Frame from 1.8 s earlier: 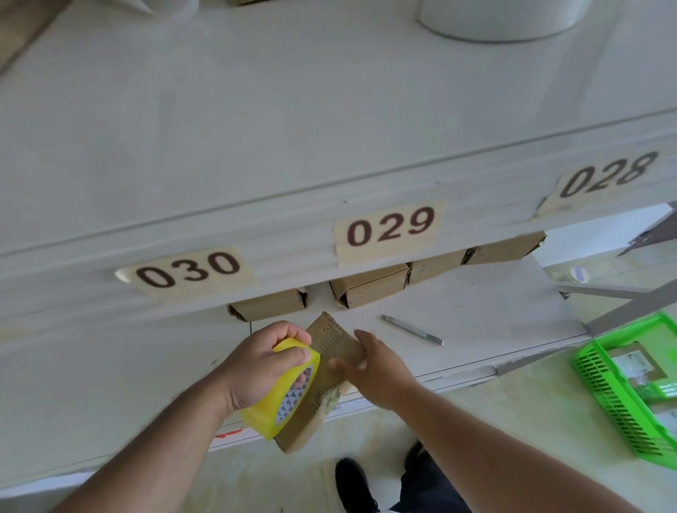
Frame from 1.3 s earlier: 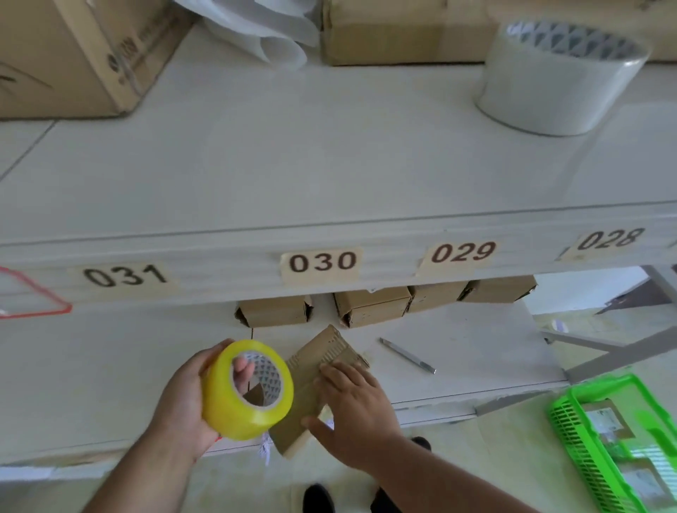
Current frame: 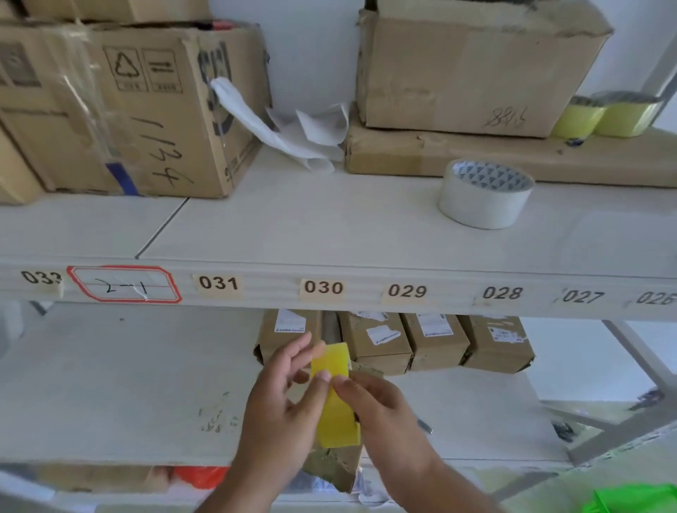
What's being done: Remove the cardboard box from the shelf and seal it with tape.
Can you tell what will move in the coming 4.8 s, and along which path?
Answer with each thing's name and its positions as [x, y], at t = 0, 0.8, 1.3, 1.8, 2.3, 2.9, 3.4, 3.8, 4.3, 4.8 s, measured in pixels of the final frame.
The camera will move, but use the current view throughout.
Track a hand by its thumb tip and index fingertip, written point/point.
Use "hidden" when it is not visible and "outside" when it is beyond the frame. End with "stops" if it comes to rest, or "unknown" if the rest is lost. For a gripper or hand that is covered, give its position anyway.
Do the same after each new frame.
yellow tape roll: [334, 395] [428, 445] [433, 498] [420, 504] [413, 497] [409, 498] [392, 470] [381, 457] [331, 460] [208, 412]
left hand: [323, 370]/[312, 332] [403, 401]/[407, 411] [395, 412]/[402, 423] [365, 406]/[373, 395] [385, 417]/[378, 396] [386, 412]/[389, 415] [370, 405]/[382, 399] [349, 415]/[372, 443] [327, 442]/[333, 466] [232, 423]/[221, 425]
right hand: [335, 374]/[324, 395] [413, 425]/[455, 460] [417, 444]/[410, 419] [409, 437]/[404, 448] [395, 430]/[388, 440] [390, 432]/[376, 436] [388, 447]/[385, 402] [385, 449]/[383, 409] [350, 413]/[344, 449] [383, 462]/[378, 467]

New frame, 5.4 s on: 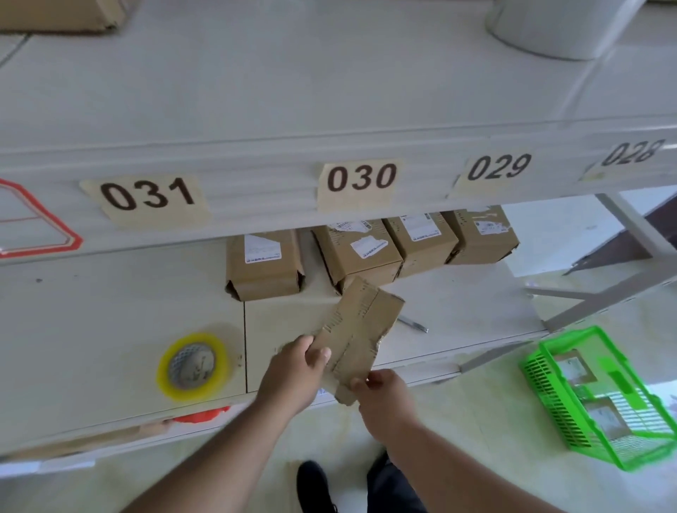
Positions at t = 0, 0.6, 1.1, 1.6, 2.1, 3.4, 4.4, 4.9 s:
small labeled cardboard box: [354, 338] [353, 328] [349, 338] [354, 325] [357, 332] [345, 348] [345, 341] [334, 357]
left hand: [326, 346]/[318, 350] [319, 341]/[319, 335] [321, 343]/[319, 344] [317, 337]/[326, 339] [323, 312]/[335, 317] [307, 328]/[311, 344] [295, 314]/[321, 331] [307, 334]/[320, 333]
right hand: [355, 381]/[353, 391] [333, 365]/[335, 341] [370, 285]/[387, 287] [349, 339]/[336, 311] [344, 341]/[347, 305] [344, 338]/[358, 302] [343, 335]/[335, 334] [318, 340]/[328, 303]

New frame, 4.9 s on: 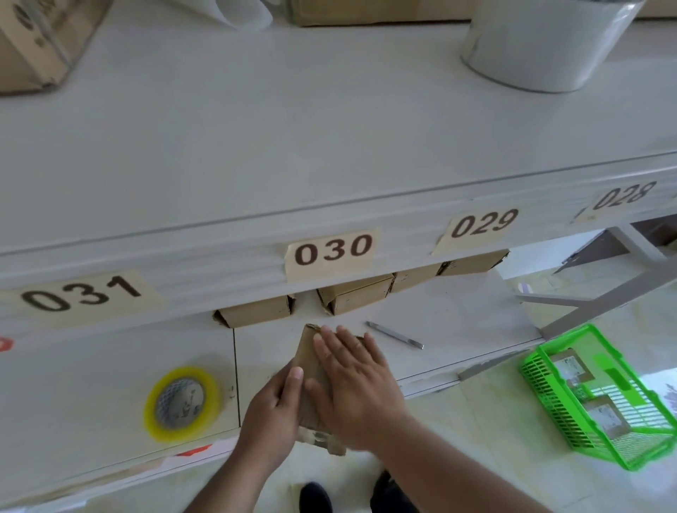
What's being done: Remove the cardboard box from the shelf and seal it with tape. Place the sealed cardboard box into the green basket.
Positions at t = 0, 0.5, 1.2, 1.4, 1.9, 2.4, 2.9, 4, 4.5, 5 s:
small labeled cardboard box: [328, 388] [338, 390] [496, 372] [599, 399] outside outside outside [598, 365] [586, 362] [586, 362]
left hand: [298, 366]/[311, 363] [297, 365]/[308, 361] [479, 374]/[475, 340] [573, 393]/[579, 369] outside outside outside [581, 360]/[574, 354] [602, 358]/[586, 344] outside
right hand: [310, 373]/[319, 330] [369, 322]/[366, 350] [531, 413]/[513, 379] [643, 455]/[610, 414] outside outside outside [603, 380]/[600, 376] [637, 392]/[637, 401] outside

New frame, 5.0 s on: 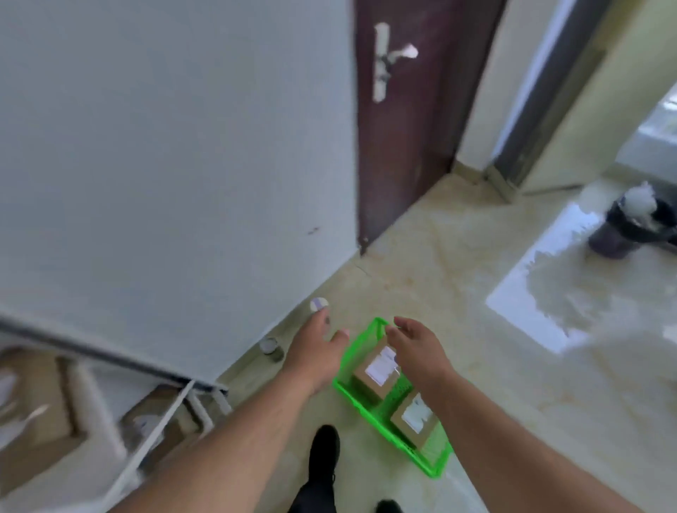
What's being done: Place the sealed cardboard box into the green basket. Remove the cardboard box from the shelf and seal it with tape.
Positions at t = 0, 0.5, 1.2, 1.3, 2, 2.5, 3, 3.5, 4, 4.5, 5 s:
left hand: [345, 329]/[336, 309] outside outside outside outside outside outside outside outside outside outside
right hand: [386, 327]/[393, 321] outside outside outside outside outside outside outside outside outside outside

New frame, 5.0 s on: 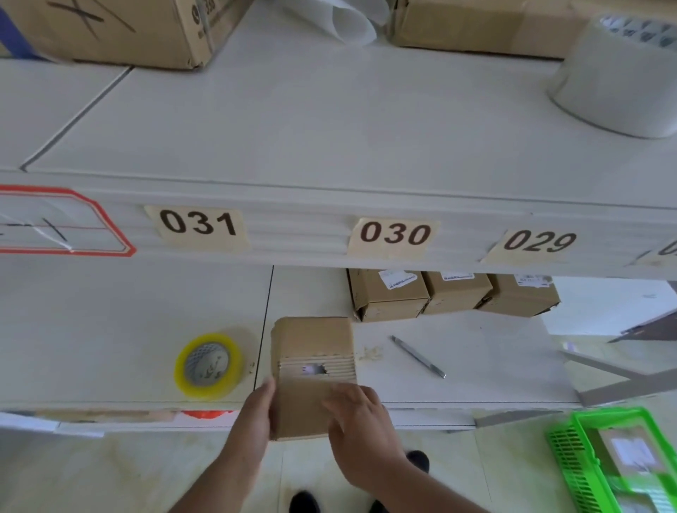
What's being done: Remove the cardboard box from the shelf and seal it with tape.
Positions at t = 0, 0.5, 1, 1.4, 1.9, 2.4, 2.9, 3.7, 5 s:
yellow tape roll: [208, 365] [208, 365] [208, 365] [216, 364] [277, 371] [313, 400] [354, 405] [370, 416] [426, 365]
small cardboard box with torn hole: [313, 376] [322, 376] stops
left hand: [272, 375]/[291, 383] [309, 394]/[302, 388] [246, 387]/[233, 371] [220, 381]/[217, 369] [261, 394]/[243, 340] [277, 384]/[275, 401] [272, 397]/[278, 392] [283, 394]/[289, 406] [267, 365]/[273, 373]
right hand: [334, 416]/[323, 398] [352, 412]/[342, 405] [379, 401]/[379, 404] [359, 382]/[357, 369] [264, 409]/[295, 405] [307, 437]/[308, 433] [326, 400]/[366, 404] [333, 406]/[373, 402] [374, 354]/[419, 353]

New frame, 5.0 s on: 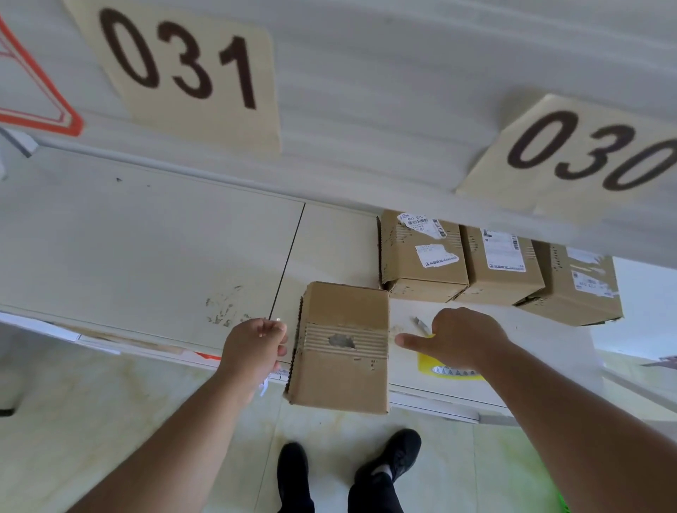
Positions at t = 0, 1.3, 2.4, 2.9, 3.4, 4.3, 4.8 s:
yellow tape roll: [453, 358] [439, 371] [348, 326] [344, 322] [396, 347] [392, 355] [392, 360]
small cardboard box with torn hole: [341, 347] [352, 349] [315, 331] [315, 331] [322, 328] [325, 323] [320, 321]
left hand: [279, 324]/[284, 332] [317, 341]/[321, 347] [282, 328]/[281, 304] [322, 336]/[287, 289] [336, 349]/[289, 290] [335, 356]/[326, 322] [339, 376]/[344, 318]
right hand: [397, 335]/[447, 343] [392, 337]/[436, 364] [320, 288]/[330, 294] [318, 286]/[329, 287] [360, 315]/[392, 326] [356, 323]/[386, 334] [352, 324]/[382, 339]

